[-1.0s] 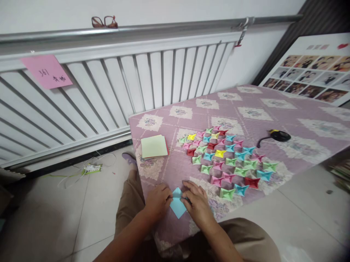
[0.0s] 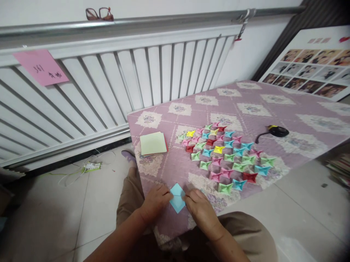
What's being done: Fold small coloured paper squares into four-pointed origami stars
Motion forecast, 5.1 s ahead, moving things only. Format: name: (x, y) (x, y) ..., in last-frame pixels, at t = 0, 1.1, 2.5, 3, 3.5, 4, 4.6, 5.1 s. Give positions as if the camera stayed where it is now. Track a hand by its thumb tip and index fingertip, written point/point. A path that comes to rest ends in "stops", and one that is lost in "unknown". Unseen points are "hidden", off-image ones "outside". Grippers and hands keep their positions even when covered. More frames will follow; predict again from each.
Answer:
left hand: (169, 197)/(171, 200) (170, 199)/(172, 201) (168, 198)/(169, 200) (169, 199)/(170, 201) (169, 200)/(175, 197) (171, 204)/(174, 200) (161, 203)/(168, 195) (173, 206)/(176, 197)
right hand: (184, 199)/(183, 200) (185, 202)/(180, 201) (184, 202)/(183, 202) (184, 203)/(182, 202) (190, 208)/(183, 202) (180, 209)/(175, 199) (186, 218)/(181, 203) (189, 218)/(184, 203)

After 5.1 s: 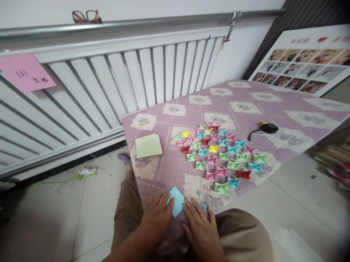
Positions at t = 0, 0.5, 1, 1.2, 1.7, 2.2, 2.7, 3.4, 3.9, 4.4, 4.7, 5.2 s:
left hand: (170, 209)/(173, 200) (177, 224)/(179, 206) (176, 223)/(180, 206) (176, 223)/(179, 207) (176, 223)/(179, 207) (176, 223)/(179, 208) (172, 220)/(174, 203) (174, 221)/(177, 205) (174, 221)/(178, 207) (175, 231)/(178, 211) (174, 237)/(178, 213) (173, 237)/(178, 213)
right hand: (187, 220)/(181, 205) (182, 197)/(180, 188) (179, 193)/(178, 193) (178, 192)/(177, 195) (179, 197)/(177, 196) (179, 201)/(180, 204) (180, 206)/(177, 204) (181, 213)/(175, 207) (183, 220)/(177, 212) (183, 223)/(178, 207) (184, 222)/(179, 207) (186, 207)/(183, 204)

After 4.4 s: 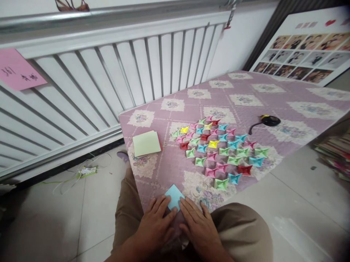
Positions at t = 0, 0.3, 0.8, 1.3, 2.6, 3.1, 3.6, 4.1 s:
left hand: (175, 228)/(177, 208) (174, 234)/(177, 210) (173, 234)/(177, 210) (171, 232)/(173, 205) (167, 200)/(166, 193) (166, 200)/(168, 194) (165, 198)/(168, 197) (168, 192)/(168, 195)
right hand: (182, 220)/(177, 205) (184, 219)/(178, 205) (186, 204)/(183, 201) (177, 201)/(176, 204) (181, 199)/(180, 192) (181, 199)/(179, 191) (179, 198)/(179, 200) (181, 193)/(178, 194)

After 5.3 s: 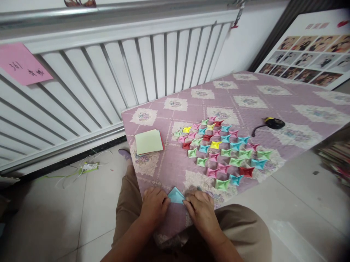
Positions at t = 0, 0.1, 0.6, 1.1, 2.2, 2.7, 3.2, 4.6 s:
left hand: (168, 198)/(166, 202) (168, 197)/(166, 201) (169, 197)/(165, 200) (168, 196)/(166, 199) (174, 204)/(177, 201) (173, 203)/(179, 199) (173, 202)/(178, 197) (176, 217)/(178, 201)
right hand: (185, 200)/(186, 203) (185, 199)/(186, 203) (184, 197)/(187, 204) (184, 196)/(187, 203) (185, 196)/(187, 200) (189, 197)/(188, 200) (181, 206)/(175, 201) (186, 211)/(182, 202)

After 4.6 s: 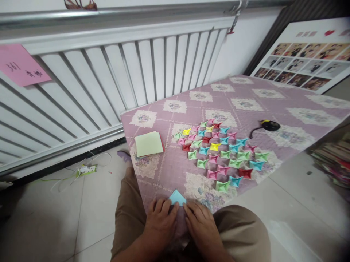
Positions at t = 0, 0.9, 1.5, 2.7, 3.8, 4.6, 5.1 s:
left hand: (177, 220)/(179, 204) (175, 218)/(178, 204) (167, 220)/(168, 205) (179, 224)/(179, 204) (168, 214)/(171, 205) (168, 203)/(170, 200) (167, 203)/(171, 199)
right hand: (188, 214)/(183, 205) (180, 184)/(183, 172) (176, 191)/(179, 179) (189, 200)/(187, 185) (180, 206)/(174, 199) stops

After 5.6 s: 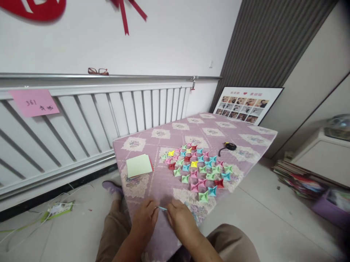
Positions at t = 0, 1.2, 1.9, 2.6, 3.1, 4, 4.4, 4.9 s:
light blue origami paper: (162, 208) (170, 234) (166, 245) (167, 242) (165, 237) (167, 242) (168, 241) (177, 261)
left hand: (156, 208)/(159, 204) (165, 228)/(162, 235) (161, 235)/(162, 239) (161, 235)/(160, 240) (161, 229)/(160, 236) (162, 233)/(161, 241) (160, 226)/(161, 219) (173, 255)/(178, 258)
right hand: (168, 210)/(167, 214) (173, 226)/(169, 231) (166, 237)/(164, 237) (165, 232)/(164, 240) (170, 234)/(168, 240) (169, 244)/(163, 250) (174, 244)/(174, 252) (176, 256)/outside

